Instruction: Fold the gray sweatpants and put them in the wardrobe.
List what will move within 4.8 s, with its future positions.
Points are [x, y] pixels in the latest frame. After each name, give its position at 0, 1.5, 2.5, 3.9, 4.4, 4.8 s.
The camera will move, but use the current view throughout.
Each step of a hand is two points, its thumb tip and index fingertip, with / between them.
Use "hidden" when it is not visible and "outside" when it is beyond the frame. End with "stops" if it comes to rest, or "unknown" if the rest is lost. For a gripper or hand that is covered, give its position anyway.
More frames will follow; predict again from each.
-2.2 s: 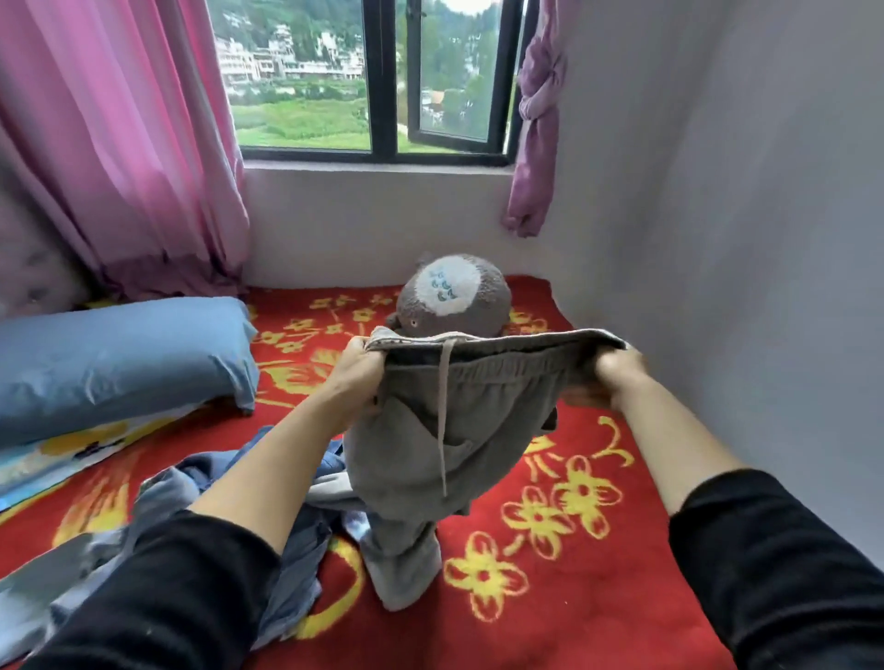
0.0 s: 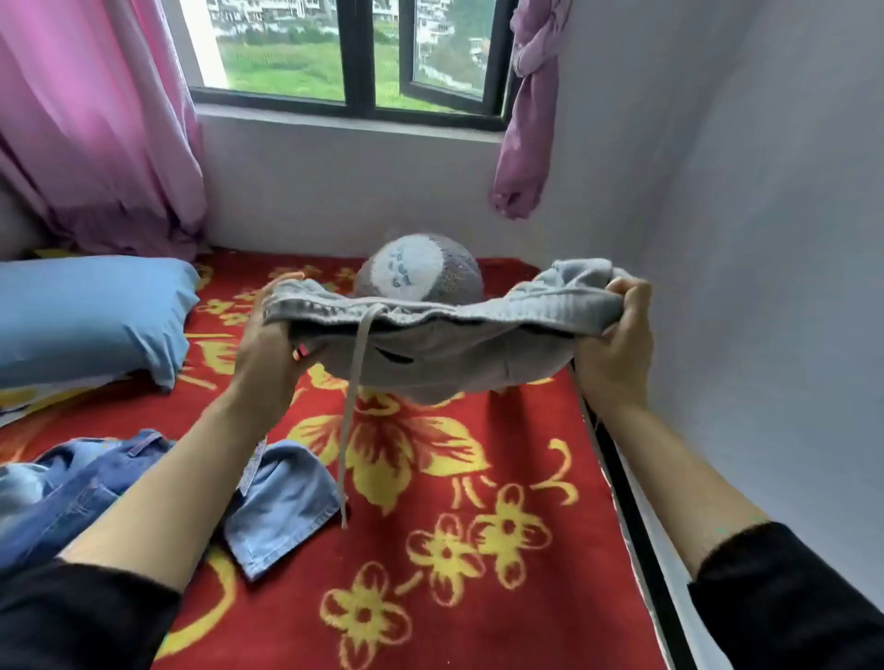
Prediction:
gray sweatpants: [442, 338] [409, 604] [376, 594] [355, 578] [379, 526] [378, 497]
left hand: [303, 308]/[319, 282] outside outside [294, 611]/[284, 603] [355, 481]/[342, 452] [361, 471]/[337, 436]
right hand: [584, 309]/[607, 287] outside [436, 596]/[441, 612] [403, 576]/[410, 588] [390, 432]/[400, 441] [412, 373]/[408, 370]

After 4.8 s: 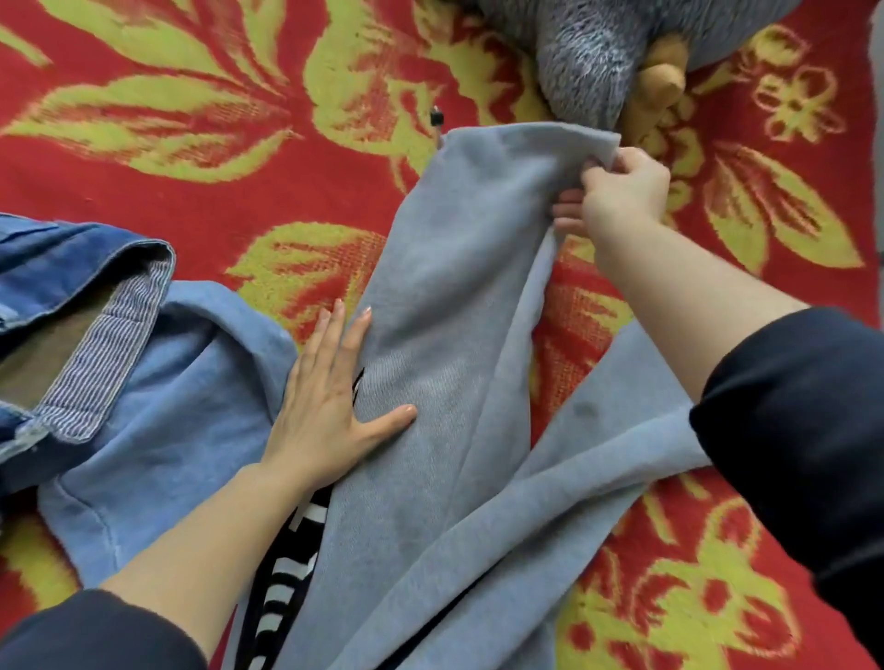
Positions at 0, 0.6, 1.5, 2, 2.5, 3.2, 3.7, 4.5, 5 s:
gray sweatpants: [449, 483] [463, 516] [427, 500] [412, 511] [388, 638] outside outside [455, 597] [454, 533]
left hand: [414, 408]/[364, 303] [431, 416]/[405, 346] [326, 381]/[334, 374] [313, 469]/[293, 468] outside outside outside [343, 319]/[359, 314] [381, 660]/[397, 565]
right hand: [588, 169]/[579, 157] [689, 379]/[686, 393] [461, 256]/[462, 254] [476, 475]/[496, 410] outside outside outside [652, 428]/[620, 416] [477, 619]/[501, 539]

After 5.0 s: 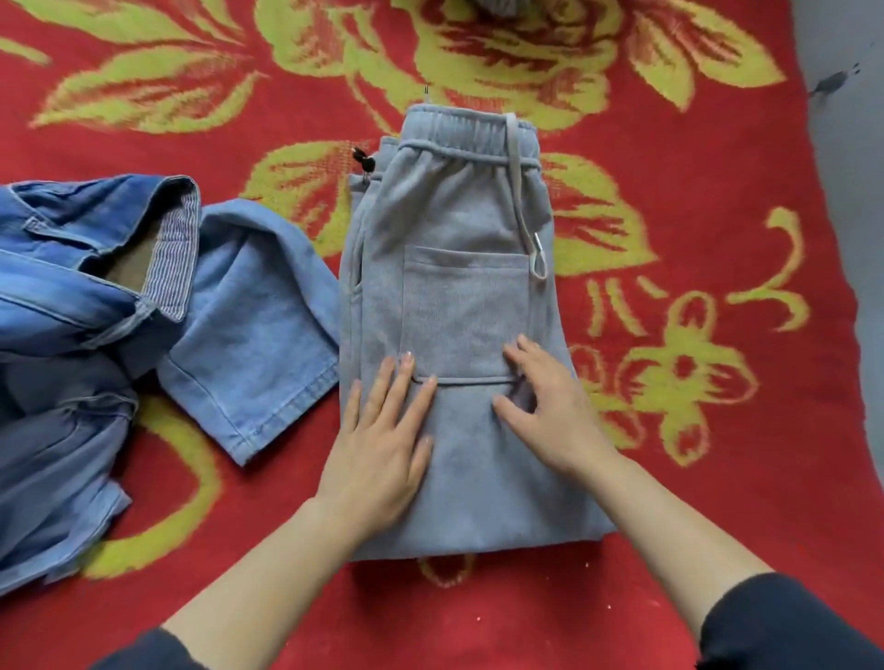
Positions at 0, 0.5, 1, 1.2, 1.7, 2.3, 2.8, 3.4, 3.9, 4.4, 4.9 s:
gray sweatpants: [463, 345] [472, 362] [535, 546] [561, 669] [558, 618] [515, 552] outside outside hidden hidden outside
left hand: [428, 433]/[426, 377] [367, 532]/[402, 472] outside outside [452, 487]/[443, 479] [480, 451]/[454, 379] [471, 582]/[454, 507] outside unknown
right hand: [493, 400]/[502, 348] [543, 543]/[523, 472] [595, 596]/[635, 624] outside [588, 451]/[629, 460] [510, 460]/[503, 390] [529, 574]/[537, 524] outside unknown

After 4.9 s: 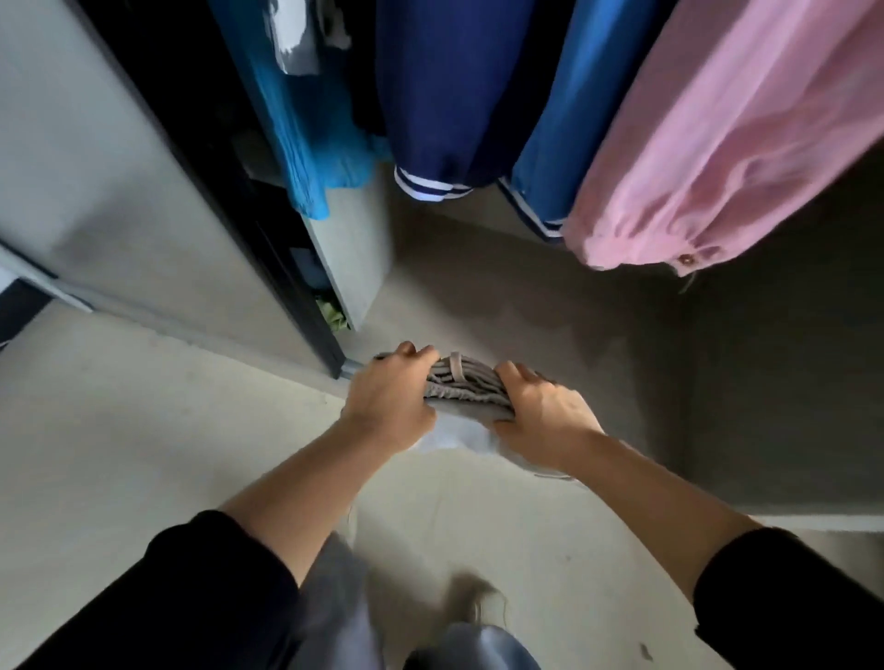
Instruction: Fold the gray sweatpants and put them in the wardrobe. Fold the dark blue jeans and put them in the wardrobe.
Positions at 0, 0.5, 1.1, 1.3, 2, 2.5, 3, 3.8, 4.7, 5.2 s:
gray sweatpants: [463, 403] [436, 278] [440, 267] [444, 254] [453, 256] hidden hidden hidden hidden hidden
left hand: [414, 395]/[427, 372] [408, 288]/[415, 265] [409, 293]/[422, 272] [414, 292]/[424, 258] [488, 345]/[499, 309] outside unknown
right hand: [489, 418]/[498, 383] [461, 300]/[461, 274] [451, 313]/[460, 283] [442, 309]/[460, 271] [510, 364]/[525, 322] outside unknown

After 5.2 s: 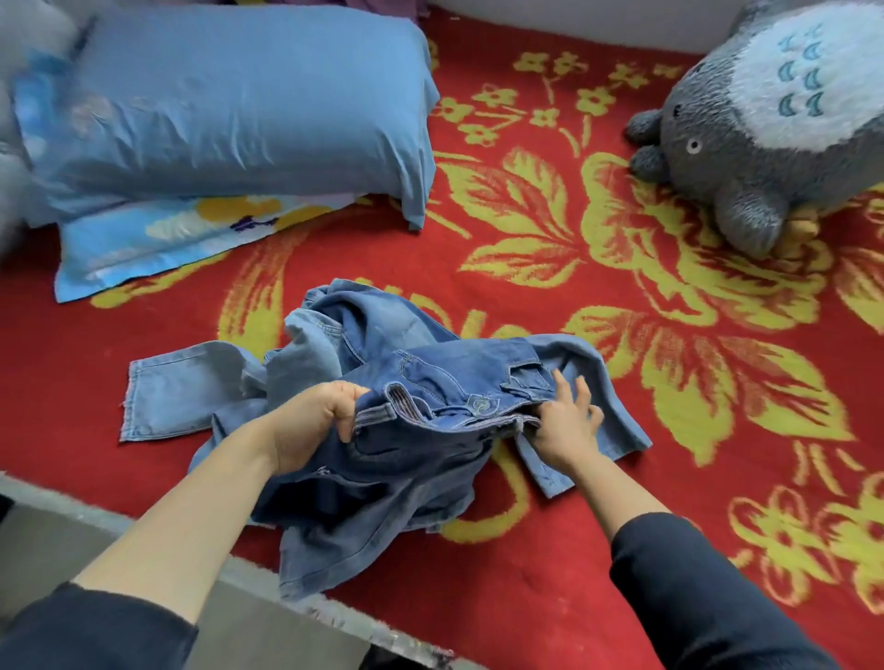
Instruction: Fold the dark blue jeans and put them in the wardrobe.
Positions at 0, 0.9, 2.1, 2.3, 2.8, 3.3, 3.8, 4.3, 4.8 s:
dark blue jeans: [421, 421] [495, 352] outside outside hidden outside [778, 601] [716, 544] [721, 578]

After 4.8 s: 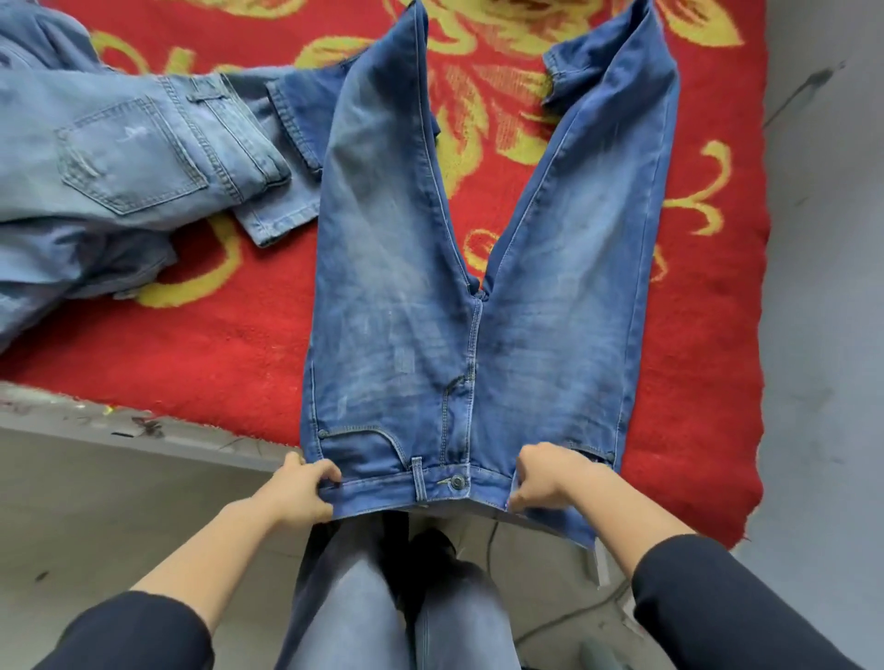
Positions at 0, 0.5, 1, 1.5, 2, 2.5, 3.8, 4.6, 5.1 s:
dark blue jeans: [472, 325] [449, 282] [426, 205] [423, 176] [440, 230] [464, 310] [397, 262] [394, 240] [407, 210]
left hand: [330, 510]/[340, 478] [310, 223]/[314, 214] [303, 94]/[304, 97] [401, 29]/outside [457, 142]/[449, 98] [543, 298]/[548, 265] [360, 368]/[363, 359] [332, 271]/[312, 226] [390, 183]/[395, 158]
right hand: [515, 499]/[536, 488] [427, 215]/[423, 211] [408, 43]/[401, 41] [446, 83]/[452, 70] [622, 79]/[657, 75] [615, 218]/[647, 227] [409, 190]/[416, 172] [462, 197]/[468, 198] [547, 148]/[538, 142]

